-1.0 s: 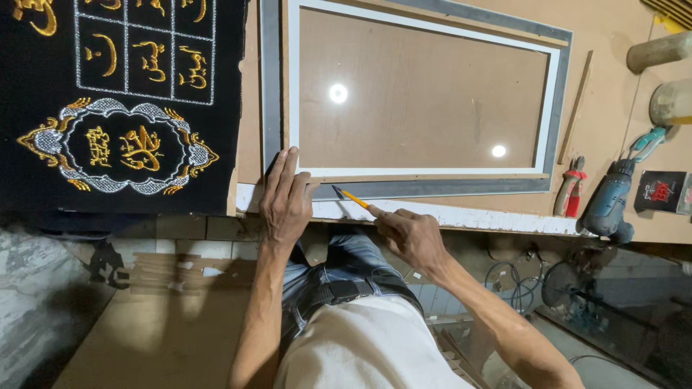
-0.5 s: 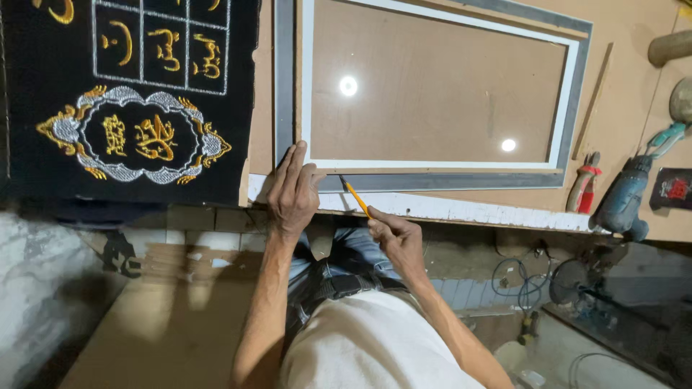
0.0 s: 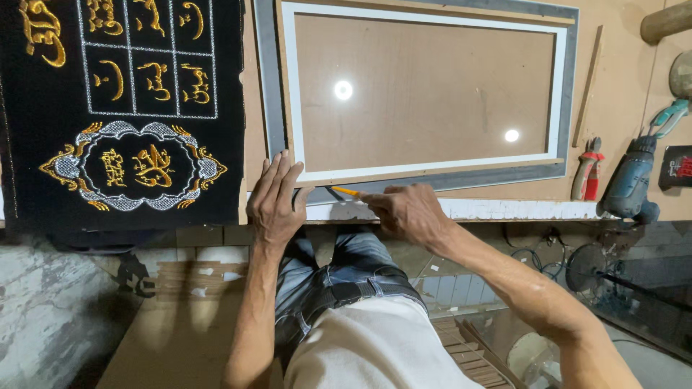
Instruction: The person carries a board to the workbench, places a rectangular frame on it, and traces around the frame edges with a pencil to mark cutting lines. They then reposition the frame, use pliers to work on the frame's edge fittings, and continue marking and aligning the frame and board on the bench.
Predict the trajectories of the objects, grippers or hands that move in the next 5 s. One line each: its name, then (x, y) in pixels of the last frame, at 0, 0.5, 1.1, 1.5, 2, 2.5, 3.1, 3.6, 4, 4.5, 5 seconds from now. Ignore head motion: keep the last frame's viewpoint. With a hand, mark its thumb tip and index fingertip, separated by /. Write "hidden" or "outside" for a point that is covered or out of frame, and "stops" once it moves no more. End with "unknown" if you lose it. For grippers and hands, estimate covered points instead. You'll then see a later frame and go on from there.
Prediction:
gray and white rectangular glass frame: (424, 93) (422, 93) (412, 108) (401, 103) (391, 96) (398, 100) (398, 100) (398, 100) (398, 100) (397, 85) (358, 112)
yellow screwdriver: (353, 193) (370, 209) (378, 214) (434, 198) (502, 201) (491, 194) (548, 175) (568, 164) (629, 194) (488, 172) (473, 175)
long thin wooden strip: (432, 172) (432, 172) (432, 172) (430, 173) (428, 179) (404, 168) (399, 48) (545, 10) (580, 12) stops
left hand: (311, 189)/(300, 164) (311, 188)/(303, 167) (305, 187)/(298, 172) (377, 185)/(385, 172) (371, 180)/(376, 173) (354, 176)/(356, 171) (334, 111)/(335, 100) (560, 74)/(551, 57) (522, 109)/(515, 91) (249, 86)/(210, 63) (230, 121)/(217, 105)
right hand: (380, 208)/(365, 195) (396, 235)/(384, 216) (391, 237)/(390, 223) (442, 216)/(443, 203) (499, 212)/(504, 203) (497, 205)/(495, 195) (550, 198)/(551, 184) (567, 187)/(571, 175) (591, 189)/(593, 181) (476, 197)/(464, 189) (449, 197)/(442, 185)

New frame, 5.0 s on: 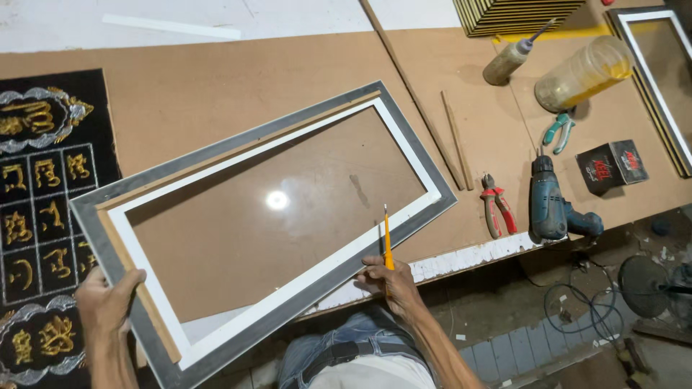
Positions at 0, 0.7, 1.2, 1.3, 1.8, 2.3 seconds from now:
gray and white rectangular glass frame: (270, 221) (294, 145) (319, 150) (317, 151) (323, 170) (324, 171)
yellow screwdriver: (388, 244) (433, 151) (432, 241) (423, 238) stops
left hand: (140, 272)/(131, 261) (311, 285)/(312, 289) (372, 247)/(363, 233) (377, 241)/(371, 229) (384, 241)/(378, 238) (384, 238)/(378, 236)
right hand: (370, 273)/(366, 261) (419, 177)/(412, 172) (455, 257)/(447, 245) (447, 254)/(436, 242) (458, 249)/(432, 233) (461, 246)/(438, 237)

